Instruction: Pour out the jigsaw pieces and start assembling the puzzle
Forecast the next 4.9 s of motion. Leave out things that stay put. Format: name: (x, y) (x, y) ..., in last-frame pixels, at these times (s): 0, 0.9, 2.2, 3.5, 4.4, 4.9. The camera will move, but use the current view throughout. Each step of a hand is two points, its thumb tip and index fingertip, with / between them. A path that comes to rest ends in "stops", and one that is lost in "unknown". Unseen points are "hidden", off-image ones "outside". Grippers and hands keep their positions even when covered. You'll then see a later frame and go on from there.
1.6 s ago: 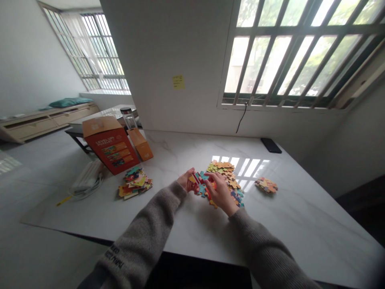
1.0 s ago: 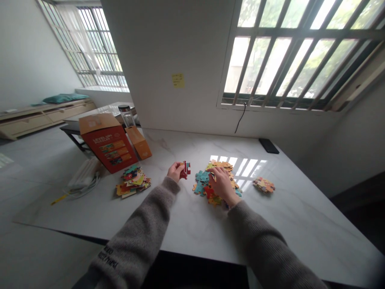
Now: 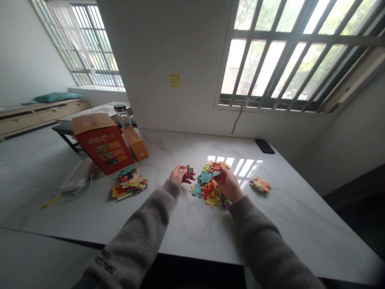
red and blue striped puzzle piece: (189, 173) (192, 185) (186, 174) (154, 170) stops
red and orange puzzle piece: (217, 173) (201, 174) hidden hidden hidden hidden
orange striped puzzle piece: hidden hidden (206, 176) (201, 180) (194, 180) (195, 183)
left hand: (190, 168)/(186, 169) (197, 175)/(198, 178) (187, 177)/(187, 168) (200, 179)/(197, 177) (196, 177)/(193, 174) (197, 179)/(197, 177)
right hand: (221, 165)/(216, 166) (203, 175)/(202, 173) (210, 174)/(206, 171) (204, 176)/(202, 172) (213, 182)/(214, 182) (214, 177)/(209, 170)

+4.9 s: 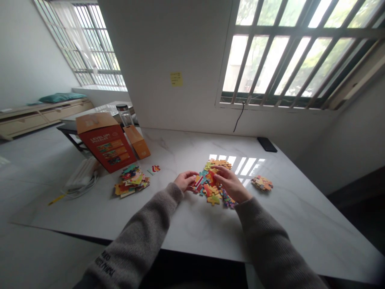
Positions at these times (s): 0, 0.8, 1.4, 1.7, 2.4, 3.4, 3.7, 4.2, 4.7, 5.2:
brown and teal puzzle piece: hidden hidden (208, 166) (205, 167) (201, 179) (262, 182) stops
pale green puzzle piece: hidden hidden hidden hidden hidden (200, 188) (199, 188) (203, 182) (200, 180) (189, 171)
left hand: (198, 177)/(198, 175) (190, 175)/(191, 169) (191, 173)/(190, 167) (190, 172)/(192, 168) (200, 181)/(199, 170) (193, 176)/(194, 173) (200, 195)/(198, 182) (202, 187)/(200, 180) (200, 180)/(200, 173) (188, 169)/(185, 167)
right hand: (215, 175)/(211, 168) (200, 182)/(202, 176) (216, 167)/(215, 173) (211, 171)/(211, 175) (202, 180)/(201, 177) (270, 178)/(270, 175) (227, 183)/(221, 181) (209, 186)/(204, 178) (205, 178)/(201, 173) (197, 197)/(197, 187)

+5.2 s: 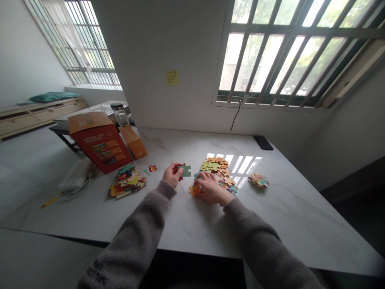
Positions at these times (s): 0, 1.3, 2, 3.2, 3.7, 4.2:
pale green puzzle piece: (186, 170) (194, 180) (195, 178) (195, 175) (195, 176) (195, 179)
left hand: (185, 168)/(182, 167) (196, 178)/(195, 174) (197, 179)/(196, 172) (199, 183)/(197, 170) (199, 183)/(197, 170) (200, 189)/(198, 170)
right hand: (195, 196)/(194, 186) (208, 180)/(205, 174) (206, 177)/(200, 171) (208, 172)/(208, 170) (208, 173)/(206, 171) (205, 175)/(205, 175)

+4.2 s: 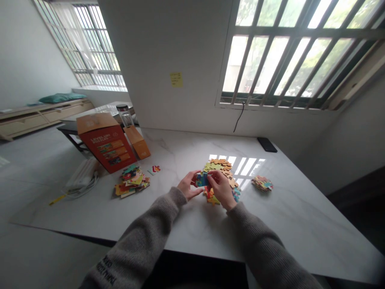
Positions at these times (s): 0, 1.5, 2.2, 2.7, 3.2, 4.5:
dark blue puzzle piece: (203, 179) (150, 169) stops
left hand: (203, 190)/(201, 171) (196, 179)/(196, 171) (215, 175)/(215, 165) (212, 168)/(214, 166) (205, 176)/(204, 172) (202, 175)/(197, 173)
right hand: (208, 176)/(208, 176) (222, 171)/(218, 168) (219, 175)/(214, 164) (222, 169)/(217, 165) (218, 168)/(213, 166) (210, 177)/(213, 179)

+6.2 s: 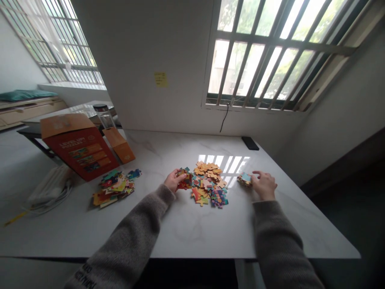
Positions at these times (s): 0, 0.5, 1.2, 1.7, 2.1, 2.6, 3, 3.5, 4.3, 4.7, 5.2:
yellow and red puzzle piece: hidden hidden (192, 183) (186, 183) (177, 178) (152, 176) (133, 174) stops
dark green patterned puzzle piece: (184, 177) (188, 177) (203, 168) (202, 175) (201, 176) (199, 177) (198, 178) (194, 177) (186, 180) (184, 178) (177, 175)
left hand: (189, 174)/(184, 172) (193, 178)/(189, 176) (198, 184)/(194, 180) (188, 177)/(185, 179) (176, 175)/(176, 174) unknown
right hand: (254, 176)/(254, 174) (194, 178)/(192, 174) (209, 169)/(209, 171) (207, 173)/(208, 176) (206, 175)/(206, 176) (205, 175)/(205, 176) (204, 176)/(204, 175) (201, 177)/(201, 178) (206, 175)/(206, 174) (207, 174)/(209, 174) (205, 176)/(206, 169)

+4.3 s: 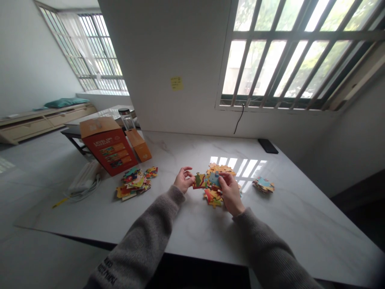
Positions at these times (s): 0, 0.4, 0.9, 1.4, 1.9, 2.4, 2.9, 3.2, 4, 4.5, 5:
dark green patterned puzzle piece: (199, 181) (197, 178) (191, 175) (153, 170) stops
teal blue puzzle piece: (214, 179) (214, 177) (217, 176) (212, 179) (210, 175) (233, 171) (260, 182) stops
lime green puzzle piece: hidden hidden hidden hidden hidden hidden hidden hidden (208, 175) (204, 178) (191, 174)
left hand: (197, 177)/(192, 171) (196, 177)/(191, 173) (192, 175)/(189, 170) (154, 166)/(153, 165) (203, 178)/(204, 169) (202, 181)/(204, 177) (197, 181)/(196, 173) (200, 185)/(200, 180) (199, 174)/(199, 173) (203, 180)/(202, 173) (190, 170)/(186, 170)
right hand: (220, 176)/(220, 176) (220, 176)/(223, 176) (219, 178)/(220, 170) (216, 178)/(217, 173) (217, 178)/(217, 183) (240, 174)/(237, 168) (263, 179)/(264, 174) (223, 182)/(218, 179) (215, 175)/(214, 173) (211, 179)/(211, 178) (203, 186)/(203, 183)

